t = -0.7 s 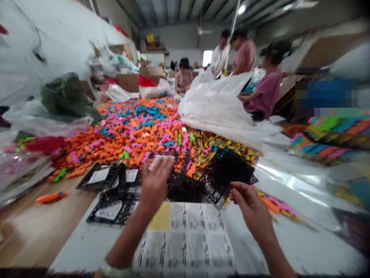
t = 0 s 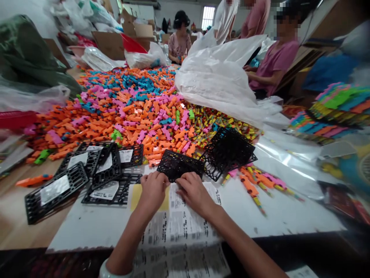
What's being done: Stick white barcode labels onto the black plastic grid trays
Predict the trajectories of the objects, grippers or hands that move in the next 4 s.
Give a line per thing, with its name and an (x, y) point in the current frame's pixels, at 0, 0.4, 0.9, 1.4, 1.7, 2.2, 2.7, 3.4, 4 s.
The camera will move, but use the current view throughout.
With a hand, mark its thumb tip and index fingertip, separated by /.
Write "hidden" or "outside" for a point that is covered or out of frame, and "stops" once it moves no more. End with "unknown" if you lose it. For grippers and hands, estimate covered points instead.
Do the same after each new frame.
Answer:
black plastic grid tray: (230, 151) (230, 151) (230, 151) (230, 151) (231, 145) (199, 182) (192, 193) (104, 143) (82, 143)
sheet of barcode labels: (176, 224) (175, 223) (177, 223) (177, 211) (177, 211) (177, 211) (177, 211) (177, 211) (177, 222)
white barcode label: (176, 198) (176, 198) (179, 198) (230, 171) (247, 165) (205, 171) (197, 184) (101, 138) (81, 143)
left hand: (167, 182)/(169, 184) (168, 181)/(171, 186) (170, 181)/(172, 186) (206, 171)/(198, 155) (222, 167)/(216, 144) (190, 173)/(203, 175) (182, 193)/(190, 200) (81, 155)/(110, 149) (185, 185)/(185, 189)
right hand: (178, 191)/(176, 184) (177, 190)/(172, 184) (182, 199)/(175, 197) (249, 169)/(246, 169) (260, 164)/(264, 162) (213, 164)/(215, 158) (204, 161)/(213, 145) (197, 190)/(192, 176) (197, 190)/(194, 184)

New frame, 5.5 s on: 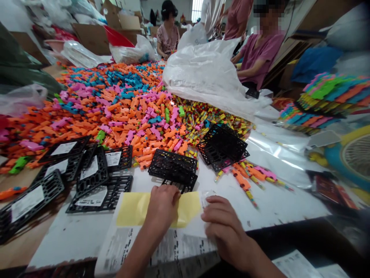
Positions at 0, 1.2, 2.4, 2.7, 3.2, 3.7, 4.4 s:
black plastic grid tray: (173, 166) (176, 159) (184, 179) (187, 194) (142, 181) (85, 163) (85, 163)
sheet of barcode labels: (165, 236) (169, 222) (169, 222) (169, 222) (169, 222) (169, 222) (173, 228)
white barcode label: (207, 201) (210, 194) (183, 173) (187, 187) (139, 173) (84, 162) (84, 162)
left hand: (174, 193)/(179, 197) (189, 159)/(175, 146) (165, 143)/(171, 141) (170, 154)/(180, 153) (100, 156)/(125, 147) (131, 187)/(107, 174) (200, 182)/(203, 186)
right hand: (213, 231)/(205, 236) (233, 187)/(227, 189) (181, 164)/(182, 160) (179, 159)/(190, 135) (175, 256)/(157, 222) (209, 196)/(211, 187) (217, 194)/(216, 177)

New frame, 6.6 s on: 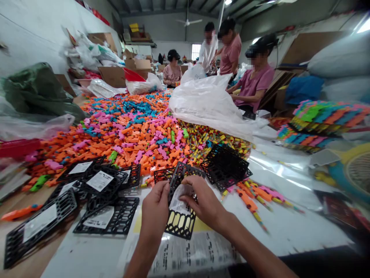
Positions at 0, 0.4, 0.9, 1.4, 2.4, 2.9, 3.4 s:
black plastic grid tray: (182, 202) (187, 214) (176, 198) (114, 160) stops
sheet of barcode labels: (180, 249) (180, 249) (180, 249) (180, 249) (187, 244) (186, 259) (206, 272)
white barcode label: (182, 198) (186, 208) (174, 197) (114, 160) stops
left hand: (170, 185)/(173, 185) (173, 192)/(177, 191) (158, 186)/(161, 186) (155, 191)/(154, 190) (143, 240)/(138, 226) unknown
right hand: (183, 195)/(182, 186) (182, 192)/(192, 167) outside/(163, 251) (207, 222)/(207, 206) (243, 230)/(234, 210) (263, 233)/(263, 232) (242, 208)/(245, 204)

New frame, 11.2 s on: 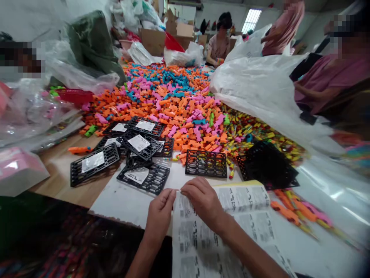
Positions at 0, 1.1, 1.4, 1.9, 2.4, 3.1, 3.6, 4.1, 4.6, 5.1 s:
black plastic grid tray: (206, 164) (206, 164) (206, 164) (206, 164) (206, 163) (174, 139) (146, 148) stops
sheet of barcode labels: (225, 232) (223, 234) (222, 213) (222, 213) (222, 213) (222, 213) (216, 232) (224, 225) (220, 221) (220, 221)
white barcode label: (186, 205) (199, 226) (206, 162) (205, 162) (206, 162) (178, 135) (151, 145) stops
white barcode label: hidden (197, 203) (197, 203) (197, 203) (197, 203) (197, 203) (197, 203) (202, 203) (299, 168) (320, 177)
left hand: (177, 192)/(182, 195) (173, 187)/(174, 194) (174, 181)/(174, 176) (212, 180)/(208, 162) (210, 181)/(209, 164) (180, 151)/(186, 134) (188, 184)/(191, 189) (191, 182)/(192, 189) (199, 166)/(202, 161) (261, 171)/(283, 151)
right hand: (185, 192)/(181, 193) (217, 208)/(215, 213) (216, 164)/(217, 160) (213, 162)/(213, 160) (211, 169)/(213, 157) (229, 171)/(224, 165) (205, 196)/(203, 187) (202, 188)/(199, 191) (314, 169)/(309, 168) (344, 190)/(345, 186)

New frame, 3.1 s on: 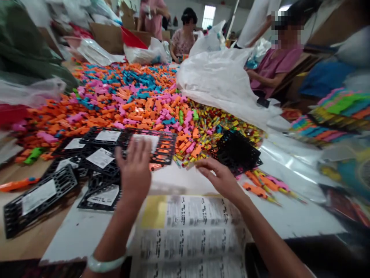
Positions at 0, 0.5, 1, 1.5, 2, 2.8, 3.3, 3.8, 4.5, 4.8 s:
black plastic grid tray: (146, 146) (117, 162) stops
black plastic grid tray: (237, 151) (237, 151) (237, 151) (237, 151) (235, 148) (203, 188) (204, 192) (118, 126) (104, 139) (104, 139)
sheet of barcode labels: (190, 236) (194, 238) (200, 229) (196, 226) (196, 226) (196, 226) (196, 226) (196, 226) (197, 228) (198, 232)
white barcode label: (145, 143) (115, 161) stops
white barcode label: (175, 211) (175, 211) (179, 210) (256, 154) (273, 157) (212, 183) (210, 188) (127, 127) hidden hidden
left hand: (147, 162)/(151, 142) (164, 193)/(169, 197) (168, 190)/(171, 196) (173, 170)/(177, 164) (232, 160)/(246, 138) (195, 169)/(211, 177) (188, 175)/(207, 180) (132, 131)/(114, 129) (176, 185)/(177, 190) (177, 192)/(180, 194)
right hand: (199, 171)/(195, 165) (184, 200)/(180, 192) (177, 195)/(176, 198) (266, 153)/(263, 152) (290, 164)/(290, 160) (213, 181)/(212, 169) (206, 179)/(209, 158) (219, 201)/(212, 186) (183, 191)/(185, 187) (182, 195)/(187, 191)

